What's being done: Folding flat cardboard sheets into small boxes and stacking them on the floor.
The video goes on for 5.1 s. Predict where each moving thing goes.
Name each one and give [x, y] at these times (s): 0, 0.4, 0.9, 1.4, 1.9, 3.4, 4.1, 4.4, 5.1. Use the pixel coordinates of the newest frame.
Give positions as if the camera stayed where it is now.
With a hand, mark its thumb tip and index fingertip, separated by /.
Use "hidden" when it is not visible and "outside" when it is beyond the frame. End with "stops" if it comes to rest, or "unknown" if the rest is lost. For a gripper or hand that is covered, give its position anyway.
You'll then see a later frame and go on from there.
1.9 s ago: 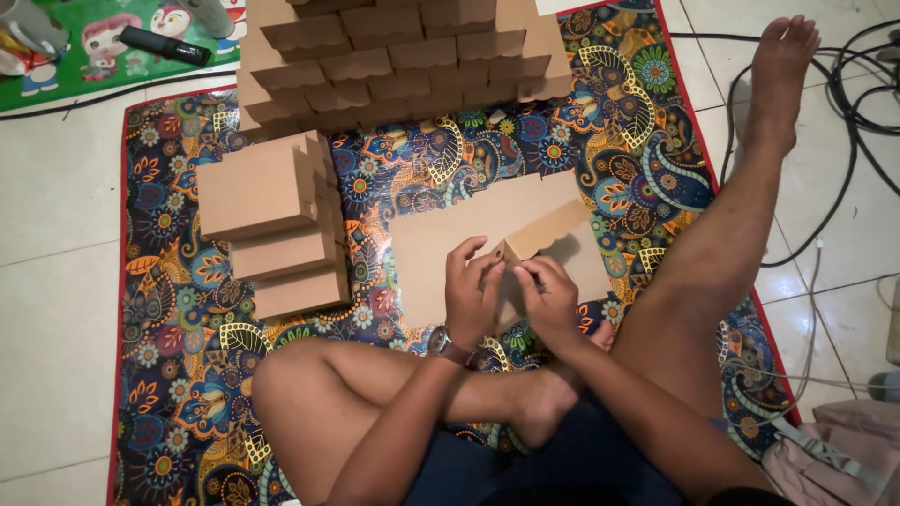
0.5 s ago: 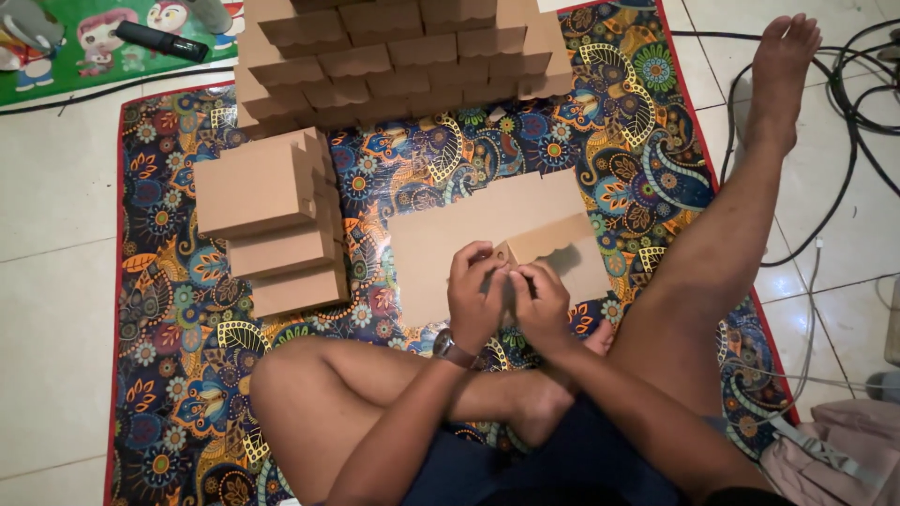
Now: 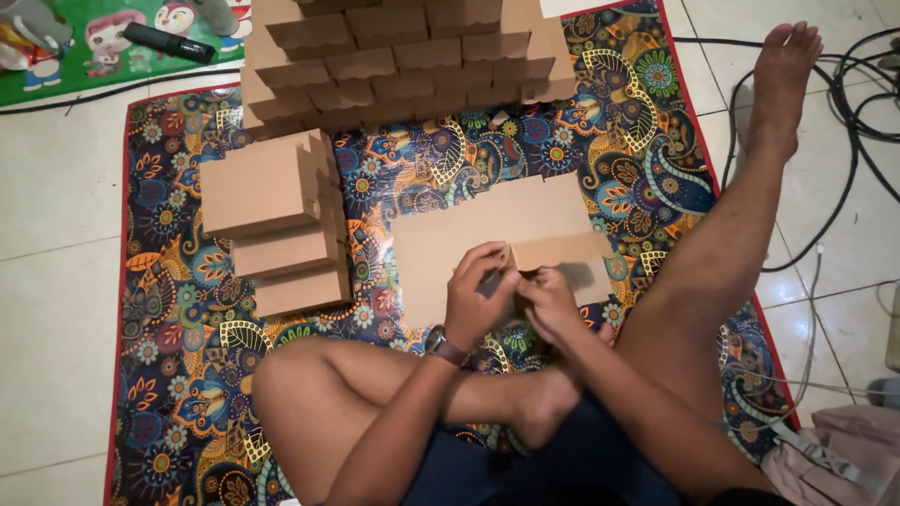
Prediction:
small cardboard box with scalloped lid: [546, 274] [545, 273] [546, 279] [488, 270] [475, 248] stops
left hand: [519, 273]/[506, 267] [519, 275]/[496, 253] [516, 276]/[502, 252] [428, 240]/[429, 212] [499, 262]/[488, 250] [507, 271]/[506, 261] [508, 271]/[506, 268] stops
right hand: [516, 281]/[517, 263] [522, 279]/[521, 276] [515, 285]/[518, 265] [544, 258]/[540, 240] [522, 262]/[520, 252] [518, 266]/[517, 261] stops

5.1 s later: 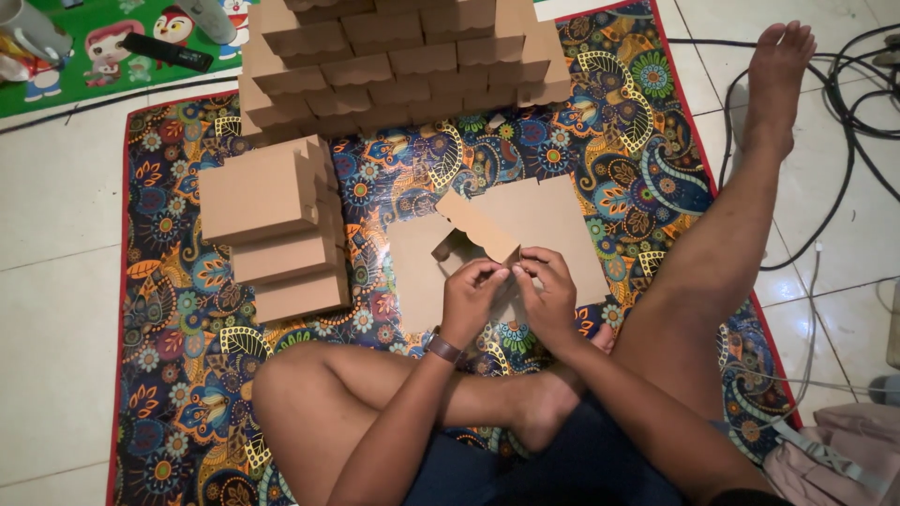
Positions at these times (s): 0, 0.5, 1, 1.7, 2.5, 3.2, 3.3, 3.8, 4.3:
small cardboard box with scalloped lid: [475, 250] [475, 250] [464, 257] [463, 279] [463, 278] [460, 285] [459, 285] [465, 291] [458, 293]
left hand: [507, 274]/[504, 273] [509, 275]/[508, 274] [501, 276]/[496, 274] [506, 280]/[504, 285] [504, 285]/[507, 290] [495, 287]/[497, 302] [497, 286]/[494, 298] [506, 296]/[502, 308] [509, 298]/[505, 307]
right hand: [516, 267]/[516, 265] [517, 267]/[516, 264] [520, 273]/[517, 268] [519, 274]/[521, 272] [516, 281]/[515, 281] [501, 311]/[514, 275] [507, 303]/[513, 276] [516, 297]/[511, 295] [512, 301]/[515, 297]

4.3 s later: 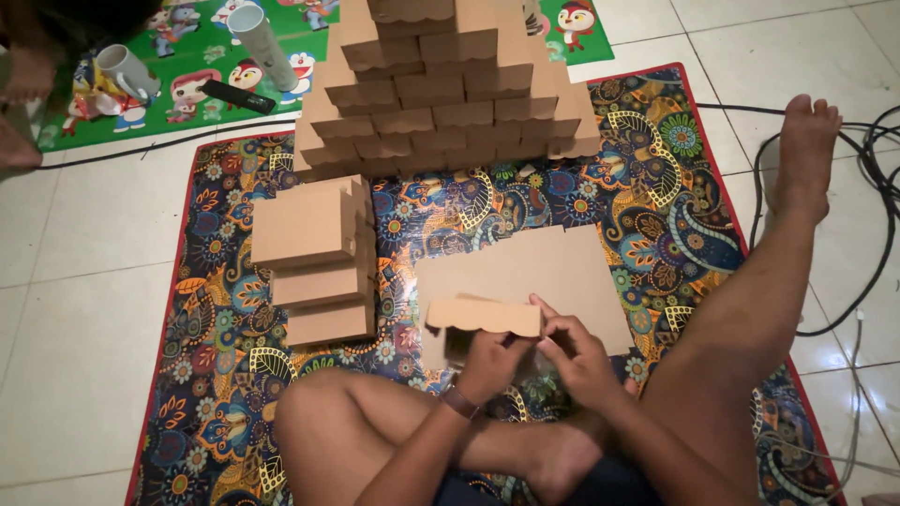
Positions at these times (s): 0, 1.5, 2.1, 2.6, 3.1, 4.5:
small cardboard box with scalloped lid: [487, 330] [491, 343] [481, 341] [485, 348] [502, 334] [525, 311]
left hand: [536, 339]/[532, 347] [533, 371]/[542, 344] [528, 319]/[525, 341] [522, 310]/[517, 330] [522, 311]/[515, 309] [493, 287]/[484, 260]
right hand: [540, 342]/[542, 338] [527, 356]/[541, 307] [515, 376]/[538, 300] [531, 348]/[531, 303] [541, 316]/[547, 279] [579, 275]/[574, 252]

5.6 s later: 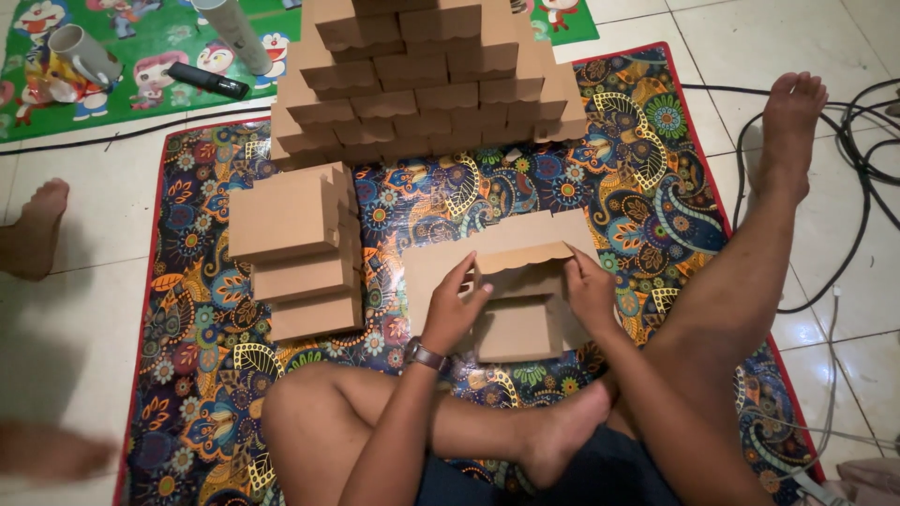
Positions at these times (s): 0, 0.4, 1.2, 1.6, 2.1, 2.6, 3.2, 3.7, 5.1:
small cardboard box with scalloped lid: [517, 299] [505, 290] [508, 298] [504, 296] [505, 296] [509, 294] [509, 292] [508, 305] outside
left hand: [490, 287]/[473, 250] [468, 282]/[456, 240] [470, 306]/[486, 297] [467, 315]/[488, 293] [501, 326]/[502, 292] [476, 272]/[465, 248] [487, 266]/[486, 261] [492, 272]/[472, 252] [421, 261]/[416, 241]
right hand: [568, 260]/[563, 243] [559, 286]/[549, 241] [558, 305]/[542, 297] [539, 318]/[537, 306] [502, 325]/[496, 300] [530, 278]/[535, 252] [531, 275]/[532, 257] [544, 283]/[537, 271] outside

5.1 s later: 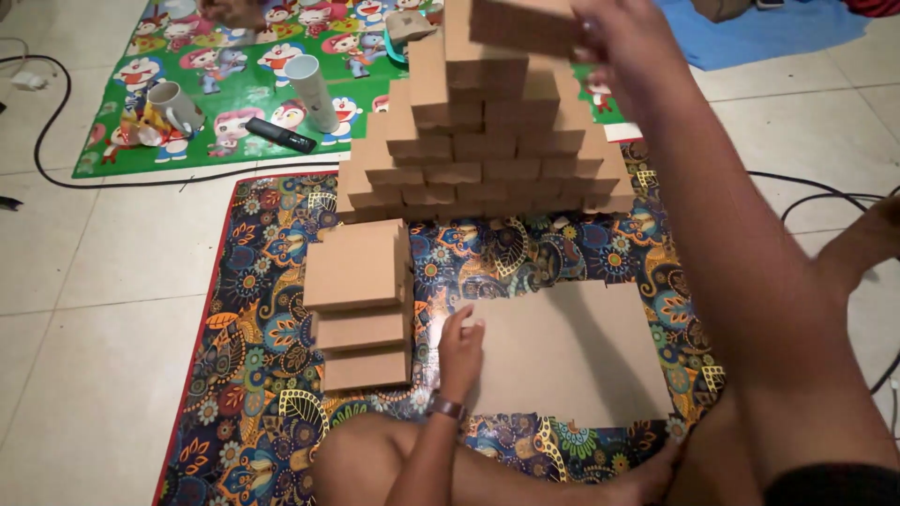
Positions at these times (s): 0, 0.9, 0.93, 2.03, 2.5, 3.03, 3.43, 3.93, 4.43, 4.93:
small cardboard box with scalloped lid: [523, 25] [475, 41] [475, 41] [475, 41] [475, 41] [475, 41] hidden hidden hidden hidden
flat die-cut cardboard sheet: [560, 351] [560, 351] [560, 351] [552, 339] [567, 252] [558, 333] [548, 333] [548, 336] [546, 326] [545, 324]
left hand: [479, 326]/[473, 304] [516, 370]/[506, 331] [519, 381]/[511, 336] [510, 382]/[513, 383] [533, 367]/[507, 333] [498, 363]/[497, 349] [483, 365]/[480, 351] [491, 372]/[476, 360] [544, 379]/[521, 353] [536, 372]/[514, 346]
right hand: [585, 4]/[579, 13] [542, 86]/[560, 66] [537, 134]/[554, 117] [580, 403]/[579, 394] [613, 309]/[611, 298] [700, 406]/[732, 432] [843, 205]/[855, 162] [526, 398]/[521, 355] [528, 391]/[523, 355] [534, 393]/[525, 350]

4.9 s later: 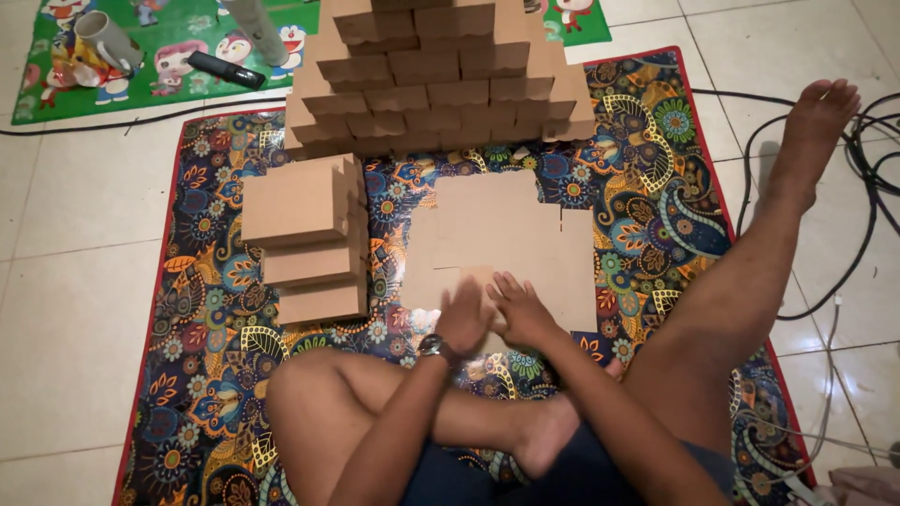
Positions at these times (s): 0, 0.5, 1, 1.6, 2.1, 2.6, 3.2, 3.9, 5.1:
left hand: [495, 304]/[477, 282] [469, 299]/[465, 274] [473, 336]/[466, 308] [459, 322]/[449, 314] [473, 332]/[476, 328] [471, 345]/[464, 317] [473, 348]/[470, 296] [483, 345]/[483, 297] [509, 340]/[506, 306]
right hand: [494, 325]/[487, 285] [490, 326]/[488, 284] [490, 325]/[488, 285] [488, 328]/[488, 287] [495, 327]/[488, 286] [485, 338]/[488, 286] [562, 323]/[578, 299] [558, 321]/[568, 309] [544, 368]/[529, 342]

